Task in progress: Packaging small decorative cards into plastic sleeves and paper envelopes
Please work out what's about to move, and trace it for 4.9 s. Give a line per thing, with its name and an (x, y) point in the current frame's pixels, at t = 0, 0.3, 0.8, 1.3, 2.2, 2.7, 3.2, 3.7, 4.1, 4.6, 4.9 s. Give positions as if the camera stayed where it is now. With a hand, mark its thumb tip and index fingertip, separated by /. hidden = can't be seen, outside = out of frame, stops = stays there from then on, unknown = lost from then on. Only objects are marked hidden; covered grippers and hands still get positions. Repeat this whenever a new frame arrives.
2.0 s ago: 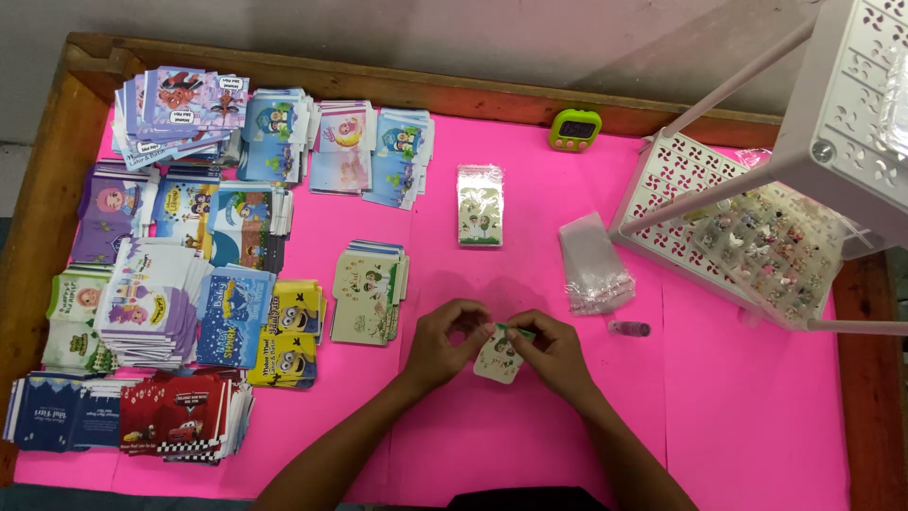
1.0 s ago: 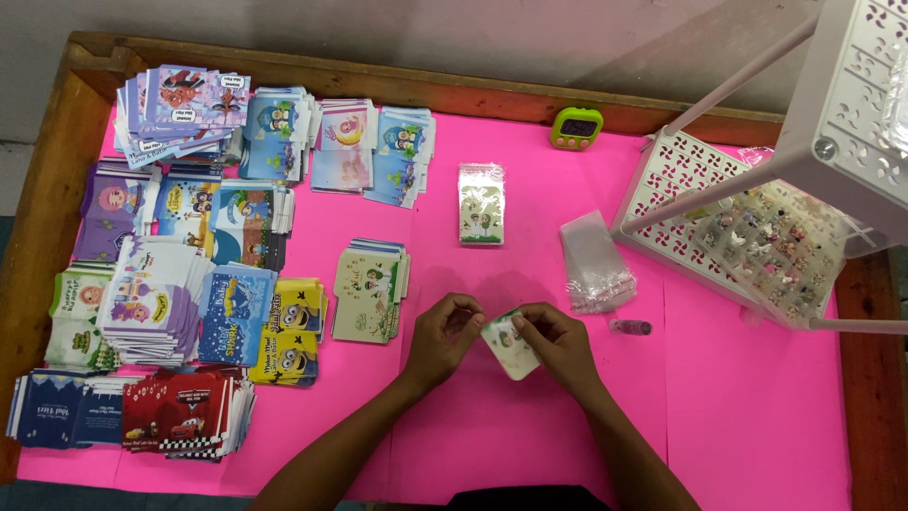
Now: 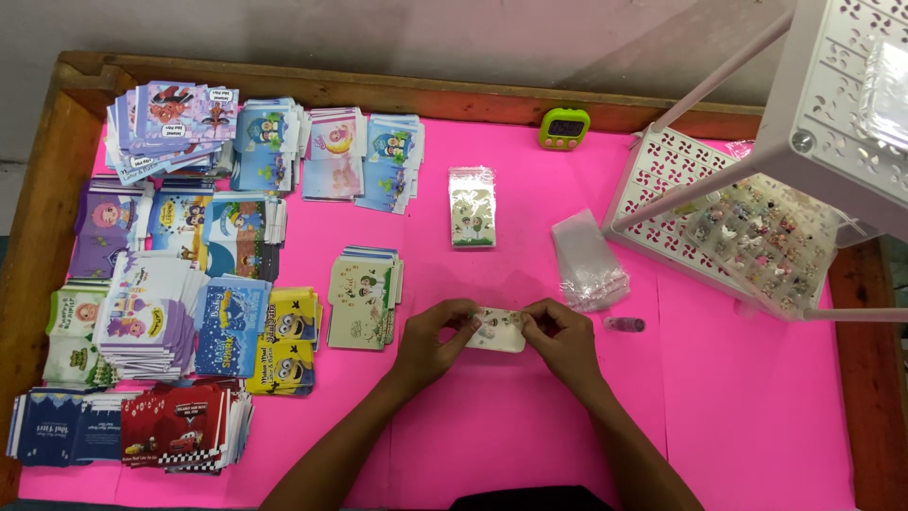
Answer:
folded pale green illustrated envelope: (497, 331) (499, 330) (504, 323) (489, 322) (499, 330) (505, 320) (494, 330) (512, 316) (500, 323) (493, 333) (492, 335)
clear plastic sleeve: (586, 257) (586, 257) (586, 254) (494, 296) (440, 299) (450, 298) (449, 299) (454, 293) (457, 296) (471, 304) (491, 317)
left hand: (477, 322)/(478, 307) (488, 329)/(487, 314) (502, 340)/(496, 309) (486, 337)/(475, 290) (438, 293)/(436, 269) (445, 296)/(439, 270) (457, 304)/(450, 272) (444, 294)/(436, 269) (455, 302)/(446, 274) (454, 303)/(447, 275) (471, 317)/(458, 275)
right hand: (523, 319)/(520, 316) (556, 289)/(559, 269) (538, 295)/(566, 272) (486, 339)/(488, 300) (502, 330)/(510, 308) (510, 316)/(522, 302) (497, 330)/(509, 309) (516, 314)/(535, 299) (505, 323)/(526, 305) (496, 333)/(515, 307) (497, 334)/(516, 303)

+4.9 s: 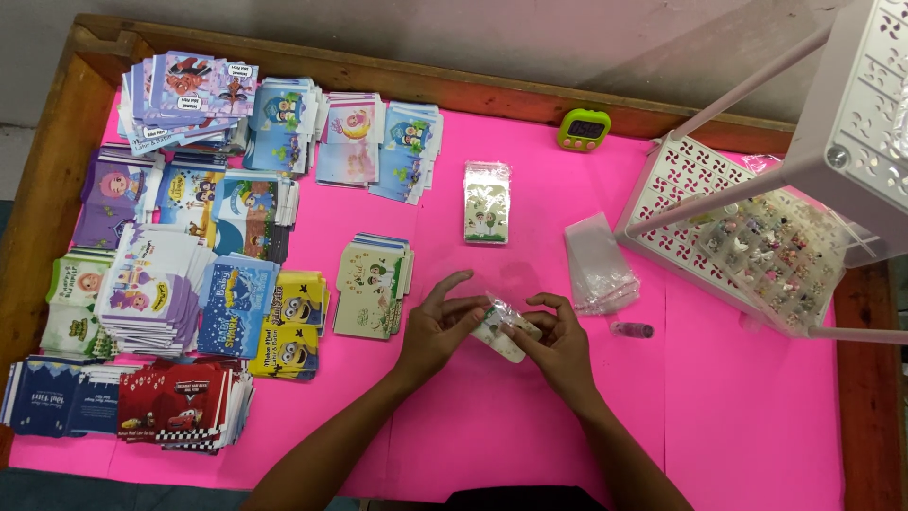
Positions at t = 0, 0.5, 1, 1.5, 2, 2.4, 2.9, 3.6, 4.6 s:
folded pale green illustrated envelope: (502, 334) (490, 305) (496, 303) (492, 305) (496, 303) (502, 302) (503, 302) (503, 304) (499, 312)
left hand: (483, 314)/(472, 271) (471, 305)/(451, 261) (470, 308)/(461, 271) (487, 321)/(471, 280) (485, 319)/(473, 278) (474, 311)/(463, 279) (477, 313)/(468, 286) (480, 319)/(473, 303) (477, 315)/(476, 294)
right hand: (508, 333)/(528, 303) (512, 328)/(524, 298) (520, 324)/(535, 298) (514, 328)/(532, 301) (524, 323)/(539, 295) (525, 322)/(542, 297) (520, 325)/(531, 299) (516, 328)/(524, 324) (517, 330)/(523, 322)

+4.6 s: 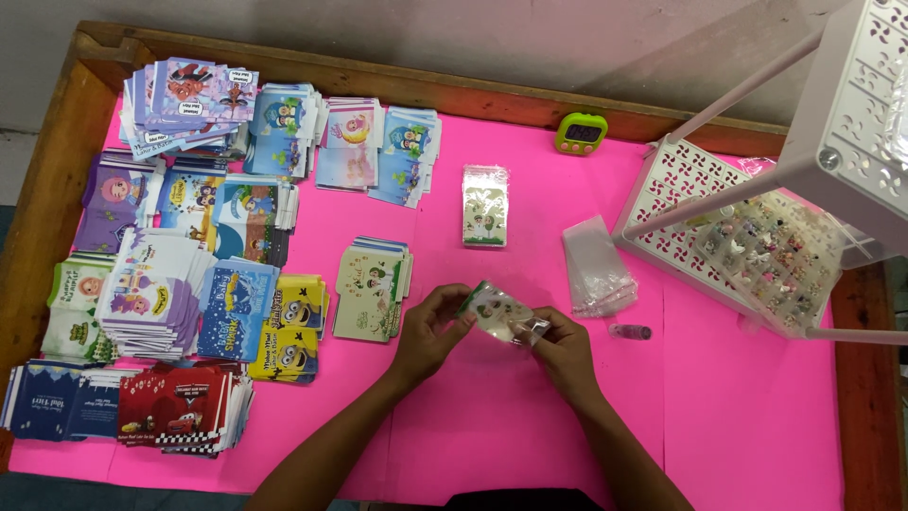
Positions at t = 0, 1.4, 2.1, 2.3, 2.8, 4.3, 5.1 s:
folded pale green illustrated envelope: (498, 312) (505, 315) (509, 319) (504, 313) (513, 308) (481, 219) (479, 216)
clear plastic sleeve: (508, 317) (508, 301) (514, 309) (509, 304) (517, 293) (481, 209) (479, 208)
left hand: (476, 315)/(474, 294) (486, 323)/(483, 315) (486, 326)/(483, 319) (482, 318)/(480, 312) (491, 327)/(487, 308) (487, 341)/(498, 333) (476, 328)/(482, 313)
right hand: (516, 331)/(521, 322) (519, 326)/(523, 321) (490, 332)/(503, 338) (513, 327)/(515, 327) (501, 332)/(511, 309) (499, 237)/(509, 232) (488, 249)/(488, 229)

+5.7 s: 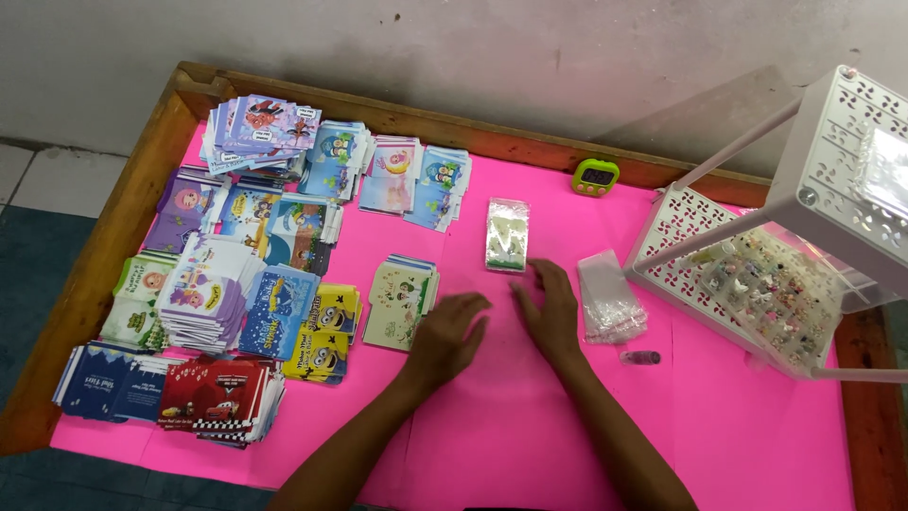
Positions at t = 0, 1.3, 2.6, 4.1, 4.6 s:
unfolded pale green envelope with white back: (396, 307) (397, 305) (513, 342) (504, 335) (501, 333)
small purple glue stick: (641, 356) (641, 356) (641, 356) (554, 373) (547, 343)
left hand: (485, 316)/(490, 306) (430, 311)/(418, 308) (510, 353)/(511, 335) (509, 367)/(512, 358) (514, 367)/(518, 359)
right hand: (513, 283)/(529, 262) (518, 362)/(524, 335) (637, 359)/(684, 361) (539, 370)/(548, 363) (535, 341)/(543, 332)

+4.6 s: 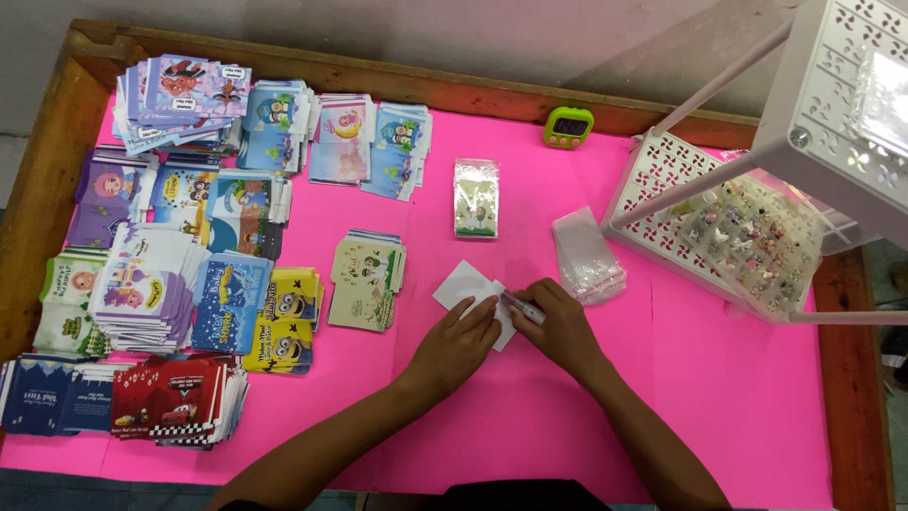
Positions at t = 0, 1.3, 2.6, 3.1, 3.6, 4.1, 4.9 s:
small purple glue stick: (524, 308) (516, 364) (525, 304) (538, 322) (543, 333) (539, 323) (512, 294)
left hand: (490, 337)/(494, 328) (471, 339)/(492, 307) (496, 339)/(498, 317) (489, 336)/(495, 314) (473, 325)/(499, 301) (471, 327)/(496, 308) (473, 326)/(493, 310)
right hand: (511, 308)/(519, 298) (504, 367)/(505, 355) (512, 306)/(520, 297) (523, 323)/(531, 311) (528, 330)/(538, 324) (525, 323)/(532, 313) (499, 294)/(506, 286)

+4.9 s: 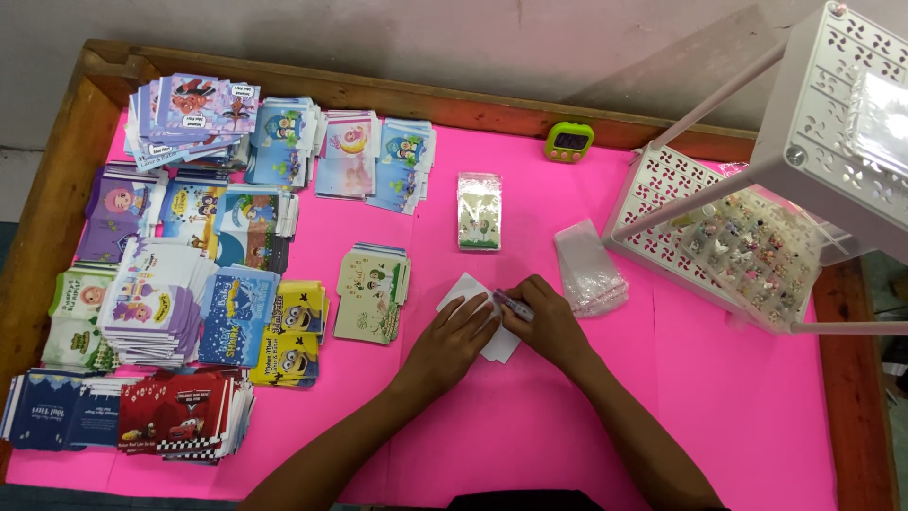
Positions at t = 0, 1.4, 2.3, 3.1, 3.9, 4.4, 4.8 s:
small purple glue stick: (515, 305) (538, 359) (525, 318) (523, 371) (539, 328) (526, 318) (527, 322)
right hand: (502, 305)/(509, 297) (520, 359)/(528, 348) (511, 320)/(519, 310) (510, 376)/(512, 363) (523, 327)/(535, 319) (511, 318)/(520, 309) (510, 323)/(521, 313)

